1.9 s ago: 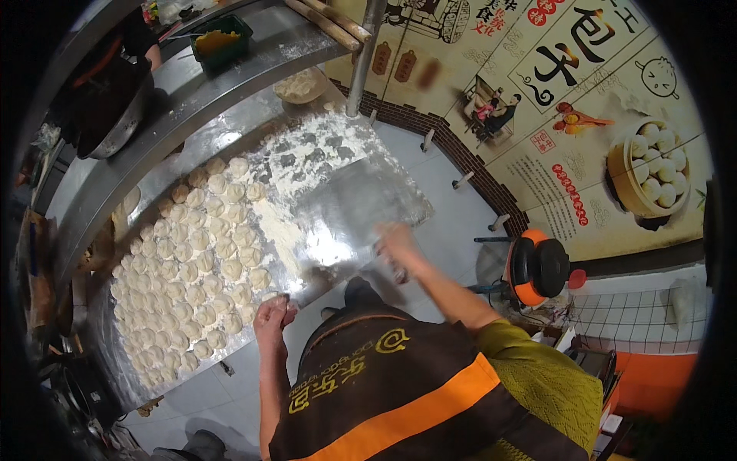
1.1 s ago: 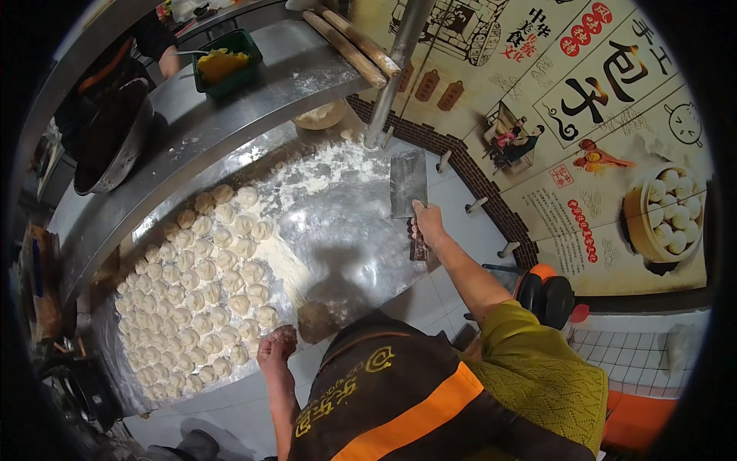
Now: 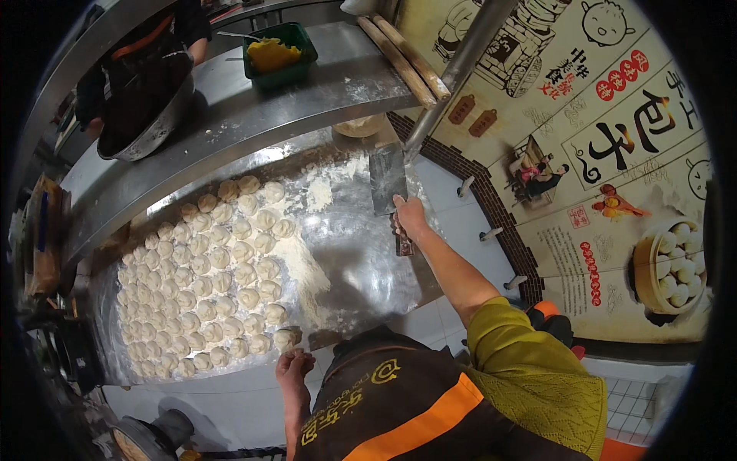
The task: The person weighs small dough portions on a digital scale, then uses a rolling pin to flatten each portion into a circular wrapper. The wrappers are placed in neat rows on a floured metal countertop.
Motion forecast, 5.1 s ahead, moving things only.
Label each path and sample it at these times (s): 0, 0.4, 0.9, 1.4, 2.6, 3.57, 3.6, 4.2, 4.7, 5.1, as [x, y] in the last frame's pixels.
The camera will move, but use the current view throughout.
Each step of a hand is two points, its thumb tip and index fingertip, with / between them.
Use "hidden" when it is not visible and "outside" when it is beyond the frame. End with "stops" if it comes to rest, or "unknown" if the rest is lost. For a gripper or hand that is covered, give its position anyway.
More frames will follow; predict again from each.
metal cleaver: [389, 188] [358, 198] [352, 153] [331, 165] [351, 142] [395, 212] [390, 215] [453, 296] [369, 288] [352, 330]
left hand: [299, 353]/[302, 353] [306, 353]/[309, 352] [305, 356]/[307, 355] [314, 360]/[316, 359] [325, 368]/[324, 367] [301, 340]/[304, 339] [299, 339]/[302, 338] [271, 349]/[274, 347] [269, 360]/[272, 357] [264, 364]/[267, 361]
right hand: [393, 196]/[395, 208] [356, 200]/[360, 210] [364, 160]/[375, 161] [343, 169]/[352, 171] [364, 151]/[375, 151] [396, 231]/[404, 241] [394, 238]/[402, 246] [444, 316]/[446, 322] [374, 326]/[382, 313] [399, 335]/[383, 324]

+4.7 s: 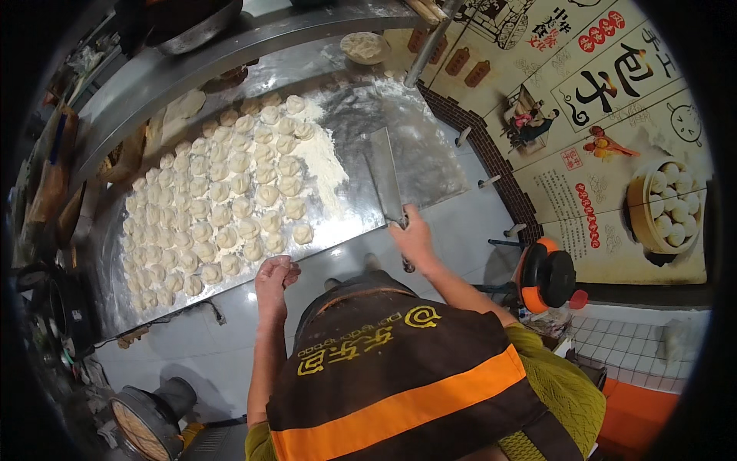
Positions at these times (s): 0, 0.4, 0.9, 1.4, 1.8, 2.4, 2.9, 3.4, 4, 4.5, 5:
metal cleaver: [387, 184] [371, 233] [370, 193] [362, 154] [342, 175] [370, 165] outside outside outside stops
wooden rolling pin: [421, 10] [421, 10] [421, 10] [421, 10] [421, 10] [421, 10] [421, 10] [421, 10] outside outside [423, 151]
dough portion: [288, 166] [288, 166] [288, 166] [288, 166] [288, 166] [288, 166] [288, 166] [288, 166] [288, 166] [291, 166] [301, 158]
left hand: [286, 261]/[288, 260] [280, 268]/[282, 267] [318, 267]/[318, 267] [316, 269]/[319, 264] [263, 206]/[293, 165] [329, 154]/[299, 136] [290, 212]/[282, 209] [304, 245]/[298, 243] [324, 245]/[317, 244] [292, 173]/[282, 171] [306, 166]/[300, 158]
right hand: [393, 223]/[399, 212] [416, 239]/[400, 226] [398, 184]/[386, 184] [389, 169]/[382, 165] [371, 190]/[378, 190] [406, 178]/[391, 172] [458, 83]/[442, 53] [359, 7]/[358, 5] outside [414, 11]/outside [453, 185]/[445, 153]

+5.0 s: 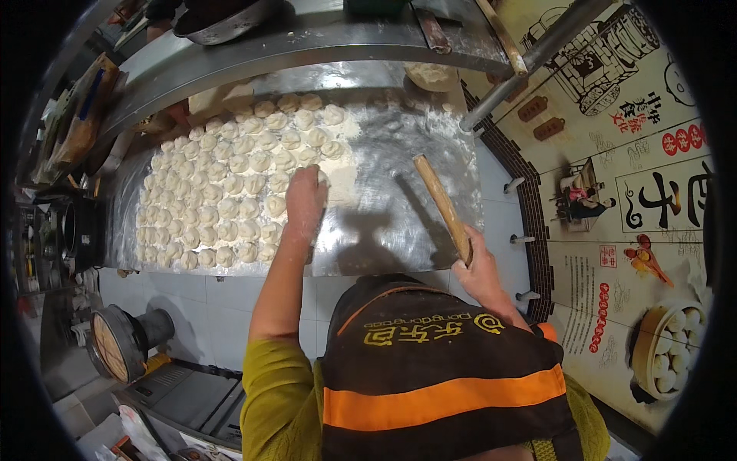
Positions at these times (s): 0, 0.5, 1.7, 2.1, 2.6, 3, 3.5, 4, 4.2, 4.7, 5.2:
wooden rolling pin: [444, 210] [426, 211] [423, 246] [417, 247] [392, 221] [396, 230] [396, 220] [389, 208] [393, 228] [395, 237] [392, 231]
dough portion: [316, 177] [338, 198] [344, 215] [357, 209] [356, 215] [359, 224] [364, 215] [360, 206] [358, 220] stops
left hand: [321, 184]/[318, 175] [337, 208]/[328, 192] [364, 208]/[361, 186] [355, 201]/[352, 183] [353, 211]/[350, 196] [352, 212]/[351, 207] [355, 208]/[352, 203] [353, 210]/[349, 207] stops
right hand: [461, 260]/[466, 223] [439, 262]/[445, 227] [436, 284]/[441, 265] [427, 254]/[421, 241] [377, 222]/[383, 198] [382, 237]/[387, 215] [378, 218]/[384, 196] [372, 204]/[378, 182] [380, 235]/[384, 212] [381, 244]/[385, 222] [376, 232]/[382, 209]

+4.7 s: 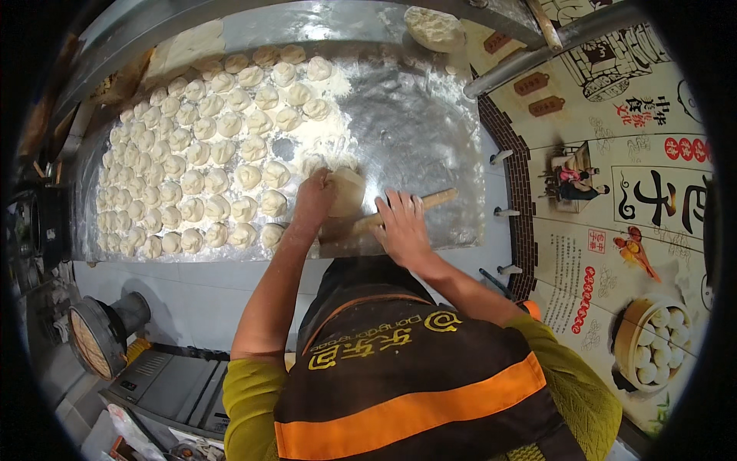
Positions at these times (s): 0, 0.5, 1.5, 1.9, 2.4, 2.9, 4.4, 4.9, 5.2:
wooden rolling pin: [391, 213] [389, 206] [389, 197] [408, 197] [436, 191] [437, 193] [434, 189] [437, 186] [438, 184]
dough portion: [344, 192] [348, 189] [338, 186] [334, 163] outside hidden hidden hidden hidden
dough portion: [319, 68] [319, 68] [319, 68] [319, 68] [319, 68] hidden [299, 50] [333, 89] [325, 156]
left hand: [334, 182]/[331, 179] [337, 181]/[332, 175] [327, 192]/[325, 185] [335, 160]/[328, 151] outside outside [305, 42]/[305, 35] [326, 104]/[320, 83] [322, 172]/[314, 152]
right hand: [372, 218]/[377, 193] [367, 204]/[375, 179] [355, 202]/[364, 176] [399, 206]/[397, 195] [430, 201]/[438, 181] [431, 206]/[438, 186] [435, 202]/[443, 178] [437, 197]/[444, 176] [435, 193]/[444, 173]

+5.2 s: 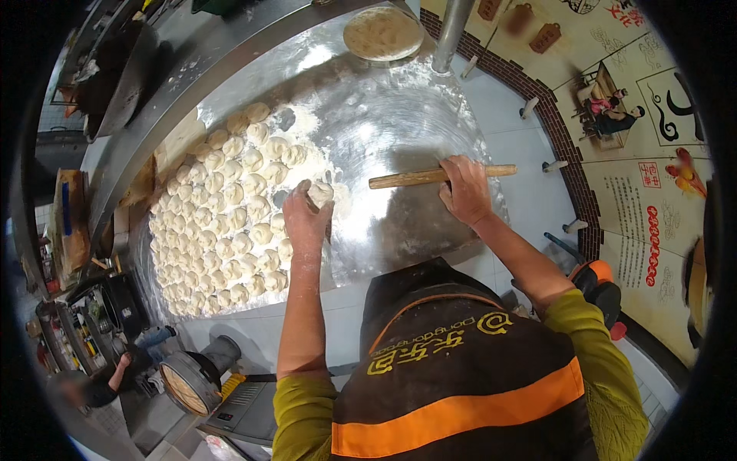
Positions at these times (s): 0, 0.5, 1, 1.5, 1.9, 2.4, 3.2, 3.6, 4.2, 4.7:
wooden rolling pin: [442, 176] [439, 175] [440, 181] [413, 208] [397, 195] [392, 190] [396, 208] [402, 217] [388, 189] [393, 201]
dough portion: [320, 194] [329, 192] [332, 212] [335, 194] [351, 202] [356, 198] [363, 206] [361, 208] [360, 199] [359, 202]
left hand: [326, 207]/[312, 192] [339, 200]/[332, 187] [348, 205]/[337, 190] [346, 186]/[330, 171] [349, 199]/[338, 185] [348, 195]/[342, 187] [350, 198]/[346, 191] stops
right hand: [444, 187]/[443, 163] [444, 185]/[443, 164] [442, 192]/[440, 171] [413, 223]/[405, 201] [375, 196]/[371, 171] [375, 194]/[371, 168] [381, 208]/[376, 183] [387, 219]/[383, 194] [364, 187]/[361, 159] [369, 202]/[368, 177]

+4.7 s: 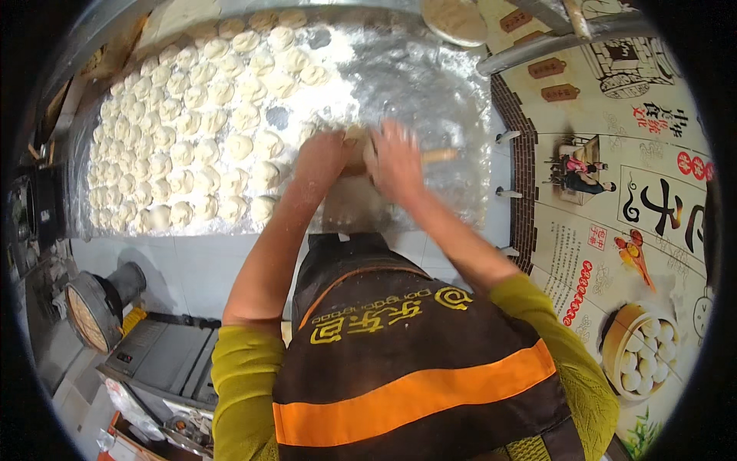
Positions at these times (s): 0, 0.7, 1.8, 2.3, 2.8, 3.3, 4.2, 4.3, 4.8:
wooden rolling pin: [391, 163] [415, 167] [443, 162] [444, 162] [442, 159] [441, 153] stops
dough portion: [355, 150] [333, 105] outside outside hidden hidden hidden hidden hidden
dough portion: [313, 74] [313, 74] [313, 74] [313, 74] [313, 74] [315, 91] [309, 138] stops
left hand: [346, 144]/[338, 136] [337, 103]/[328, 93] outside outside outside [304, 105]/[306, 87] [328, 133]/[313, 105] [331, 127]/[314, 101] [306, 128]/[297, 95]
right hand: [367, 154]/[376, 129] [407, 180]/[414, 159] [436, 175]/[444, 154] [438, 174]/[444, 156] [445, 172]/[454, 151] [439, 164]/[451, 143] stops

